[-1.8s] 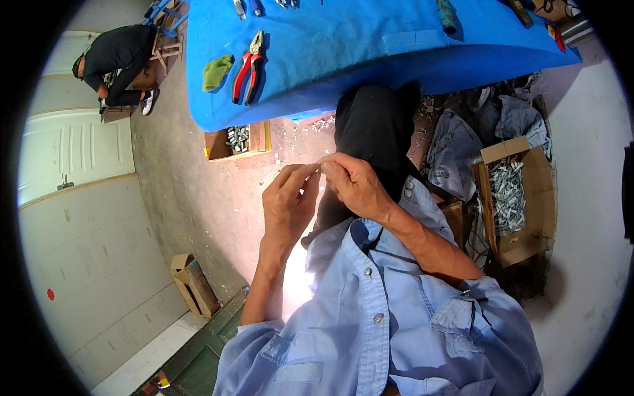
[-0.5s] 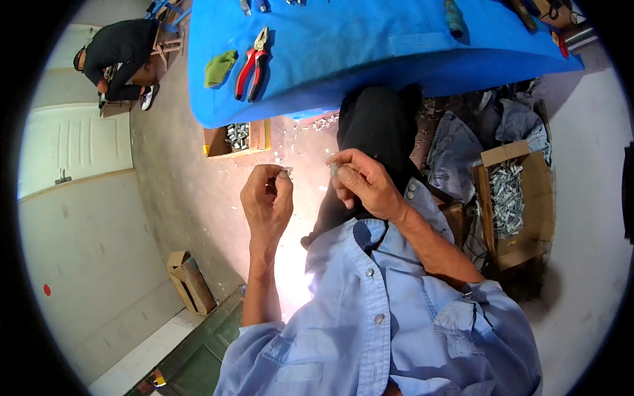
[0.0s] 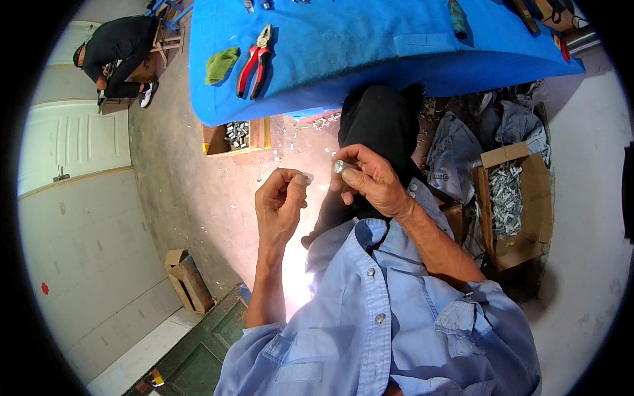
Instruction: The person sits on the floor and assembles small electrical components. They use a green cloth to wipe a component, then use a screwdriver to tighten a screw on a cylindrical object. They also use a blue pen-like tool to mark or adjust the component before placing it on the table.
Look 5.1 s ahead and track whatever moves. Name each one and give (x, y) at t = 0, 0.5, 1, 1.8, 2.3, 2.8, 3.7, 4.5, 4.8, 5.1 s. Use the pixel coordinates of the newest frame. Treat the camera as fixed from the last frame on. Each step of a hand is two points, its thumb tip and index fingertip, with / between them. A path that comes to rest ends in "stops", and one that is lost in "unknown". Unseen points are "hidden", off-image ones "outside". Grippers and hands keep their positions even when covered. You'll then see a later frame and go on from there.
small silver metal cylinder: (343, 167) (342, 170) (340, 173) (337, 181) (338, 180) (338, 183) (339, 184) (344, 183) (339, 177) (336, 180)
left hand: (299, 176)/(305, 181) (297, 183)/(291, 177) (310, 183)/(308, 180) (325, 180)/(320, 187) (319, 177)/(319, 184) (320, 180)/(320, 186) (323, 177)/(323, 189) (328, 173)/(330, 186) (314, 174)/(325, 175) (319, 177)/(326, 180)
right hand: (346, 173)/(333, 162) (341, 179)/(330, 168) (338, 183)/(330, 167) (335, 189)/(328, 177) (334, 188)/(327, 176) (335, 192)/(328, 179) (338, 193)/(332, 179) (342, 190)/(339, 178) (333, 186)/(330, 172) (330, 187)/(330, 174)

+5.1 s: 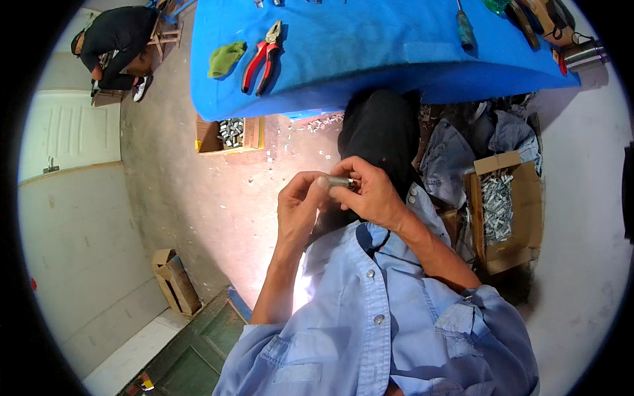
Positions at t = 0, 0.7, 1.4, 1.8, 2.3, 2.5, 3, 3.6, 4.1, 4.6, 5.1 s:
small silver metal cylinder: (340, 182) (339, 134) (360, 33) (360, 32) (358, 29) (354, 36) (350, 30) hidden hidden (309, 141) (316, 140)
small green cloth: (226, 59) (226, 59) (226, 59) (231, 58) (215, 39) (249, 27) (200, 167) (313, 68) (293, 127) (303, 155) (302, 139)
left hand: (323, 178)/(328, 182) (291, 148)/(302, 150) (221, 74)/(207, 65) (232, 69)/(223, 62) (216, 47)/(209, 48) (245, 40)/(240, 33) (195, 173)/(191, 166) (314, 87)/(307, 74) (297, 142)/(291, 131) (306, 173)/(302, 166) (309, 156)/(304, 149)
right hand: (333, 189)/(333, 176) (328, 147)/(332, 134) (346, 38)/(358, 32) (346, 38)/(358, 32) (347, 32)/(355, 26) (346, 38)/(354, 32) (343, 34)/(349, 25) (328, 81)/(317, 81) (311, 128)/(305, 131) (315, 130)/(304, 136) (319, 132)/(304, 139)

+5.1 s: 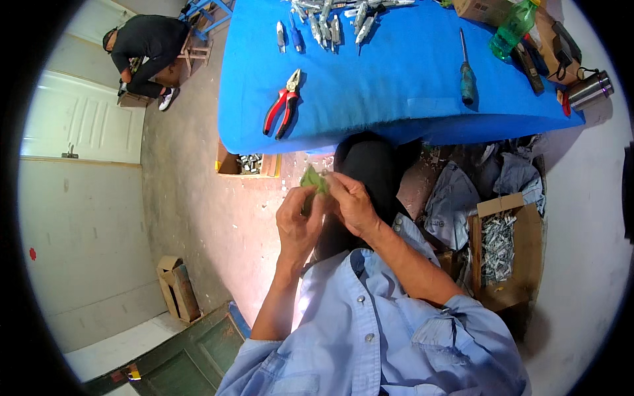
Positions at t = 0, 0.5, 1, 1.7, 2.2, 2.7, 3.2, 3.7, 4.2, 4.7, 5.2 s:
small green cloth: (313, 181) (307, 173) (309, 196) (313, 193) (309, 175) (297, 177) (309, 197) (306, 174) (308, 184) (306, 177) (309, 182)
left hand: (318, 196)/(314, 190) (311, 185)/(306, 178) (315, 209)/(311, 203) (324, 211)/(320, 204) (317, 193)/(314, 186) (304, 195)/(300, 188) (314, 213)/(309, 206) (312, 192)/(308, 185) (314, 198)/(308, 191) (309, 187)/(304, 182) (315, 194)/(308, 187)

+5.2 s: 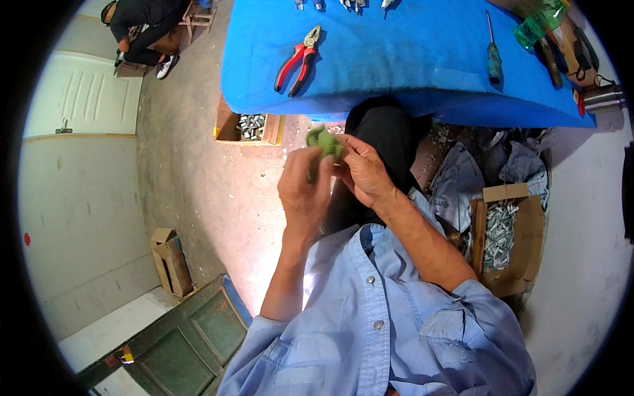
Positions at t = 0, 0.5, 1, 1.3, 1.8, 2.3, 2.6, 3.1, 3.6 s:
small green cloth: (323, 145) (317, 139) (320, 139) (317, 136) (327, 142) (313, 145) (323, 144) (319, 150) (299, 141)
left hand: (328, 159)/(321, 150) (318, 146)/(313, 141) (325, 154)/(318, 146) (318, 144)/(314, 139) (330, 156)/(323, 149) (316, 159)/(310, 153) (324, 153)/(319, 147) (320, 161)/(314, 155) (303, 148)/(299, 145)

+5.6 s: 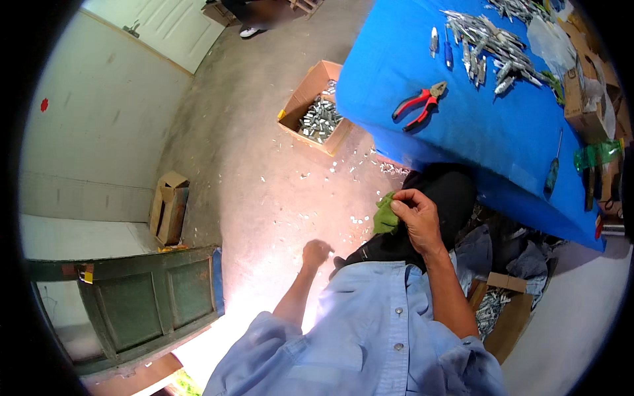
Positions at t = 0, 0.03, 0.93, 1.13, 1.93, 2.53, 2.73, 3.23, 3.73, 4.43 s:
small green cloth: (386, 215) (386, 215) (382, 215) (384, 213) (423, 221) (398, 199) (436, 201) (559, 233) (590, 195) (574, 183)
left hand: (329, 247)/(328, 250) (328, 250)/(327, 254) (334, 209)/(335, 213) (330, 212)/(331, 215) (416, 234)/(425, 215) (390, 203)/(400, 182) (422, 213)/(438, 194) (420, 191)/(428, 178) (431, 179)/(438, 168) (401, 102)/(390, 95)
right hand: (393, 205)/(393, 199) (393, 205)/(393, 199) (392, 202)/(391, 197) (394, 201)/(392, 193) (438, 186)/(402, 176) (405, 195)/(382, 187) (437, 193)/(422, 184) (548, 226)/(555, 224) (578, 188)/(590, 190) (563, 193)/(573, 194)

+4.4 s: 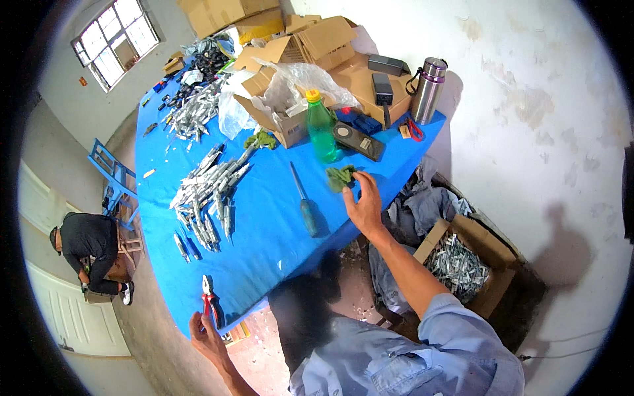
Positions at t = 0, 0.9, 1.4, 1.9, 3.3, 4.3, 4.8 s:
green-handled screwdriver: (304, 202) (304, 202) (303, 200) (272, 234) (184, 302) (172, 313) (169, 311)
white pen-like tool: (181, 247) (181, 247) (181, 247) (181, 247) (181, 247) (182, 243) (240, 276)
left hand: (203, 316)/(198, 314) (183, 315)/(177, 314) (182, 316)/(176, 314) (180, 316)/(176, 315) (187, 313)/(177, 311) (185, 313)/(190, 312) (180, 311)/(188, 311)
right hand: (347, 190)/(356, 174) (360, 183)/(364, 176) (313, 218)/(322, 201) (290, 245)/(289, 241) (209, 316)/(203, 300) (191, 249)/(189, 237) (244, 274)/(243, 275)

